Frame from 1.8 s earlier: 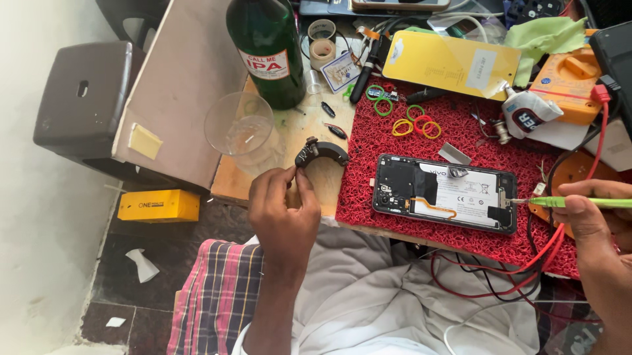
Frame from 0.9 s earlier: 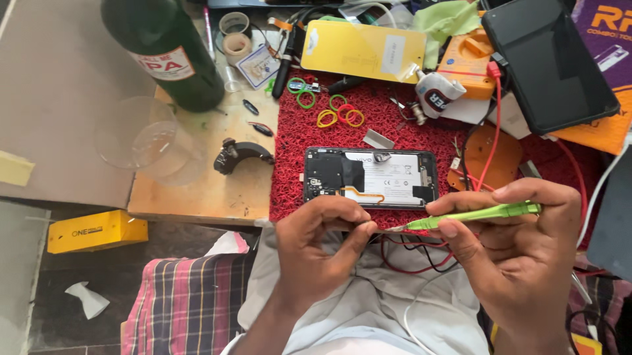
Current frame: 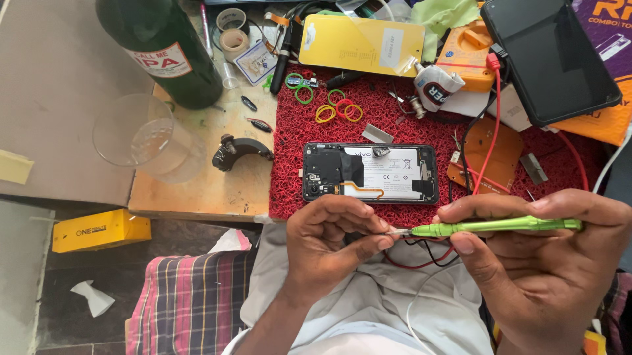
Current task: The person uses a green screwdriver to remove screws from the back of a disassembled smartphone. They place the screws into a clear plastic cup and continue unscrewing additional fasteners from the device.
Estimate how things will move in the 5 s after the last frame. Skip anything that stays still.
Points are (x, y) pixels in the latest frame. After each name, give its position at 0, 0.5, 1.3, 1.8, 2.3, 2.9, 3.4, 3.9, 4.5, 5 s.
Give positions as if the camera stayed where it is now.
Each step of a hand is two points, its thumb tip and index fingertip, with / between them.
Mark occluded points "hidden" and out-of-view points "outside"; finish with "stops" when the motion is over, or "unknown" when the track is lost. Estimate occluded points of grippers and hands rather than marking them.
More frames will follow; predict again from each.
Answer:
green screwdriver: (490, 226) (494, 232) (534, 148) (503, 133) (497, 145) (492, 145) (490, 144) (486, 146) stops
left hand: (381, 242)/(368, 211) (383, 242)/(369, 214) (418, 224)/(408, 201) (426, 217)/(418, 190) unknown
right hand: (468, 229)/(538, 205) (470, 238)/(546, 214) (509, 153)/(566, 127) (487, 139)/(531, 111) (481, 154)/(520, 121) (479, 152)/(514, 120) (470, 151)/(509, 118) (457, 148)/(506, 123) (456, 148)/(495, 122) (463, 155)/(505, 122)

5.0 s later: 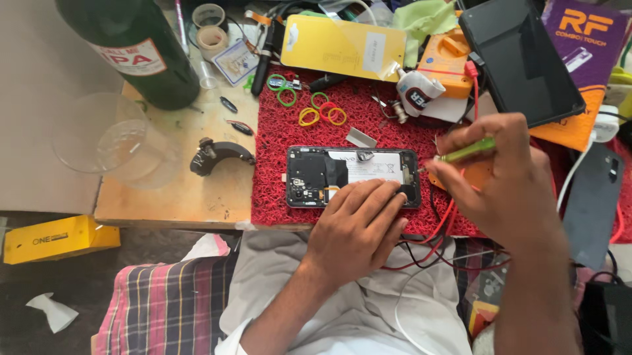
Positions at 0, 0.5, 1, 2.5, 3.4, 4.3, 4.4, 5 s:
green screwdriver: (460, 155) (450, 157) (459, 156) (437, 162) (479, 166) (470, 173) (468, 173) (423, 204)
left hand: (403, 223)/(398, 195) (401, 222)/(395, 195) (400, 222)/(395, 195) (393, 226)/(389, 198) (196, 183)/(183, 178) (194, 182)/(189, 178) (195, 182)/(189, 178) (261, 206)/(261, 202)
right hand: (438, 162)/(478, 131) (445, 167)/(462, 143) (438, 163)/(480, 133) (427, 166)/(456, 143) (470, 167)/(467, 157) (455, 173)/(453, 162) (454, 174)/(450, 161) (400, 209)/(455, 171)

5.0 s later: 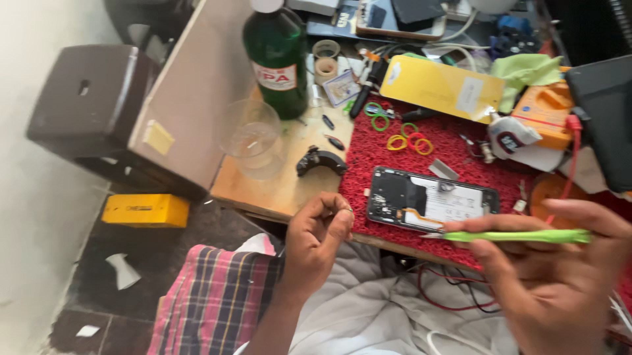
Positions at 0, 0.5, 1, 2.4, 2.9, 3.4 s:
green screwdriver: (508, 236) (509, 232) (539, 236) (518, 256) (515, 254) (569, 226)
tiny screw: (351, 211) (367, 200) (369, 203) (418, 249) (423, 247) hidden
left hand: (348, 213)/(348, 210) (365, 203)/(367, 201) (364, 207)/(366, 204) (412, 253)/(412, 251) (414, 252)/(413, 248) (411, 242)/(409, 230)
right hand: (482, 237)/(545, 209) (484, 234)/(543, 206) (512, 236)/(573, 213) (490, 256)/(568, 236) (487, 253)/(564, 232) (526, 222)/(588, 201)

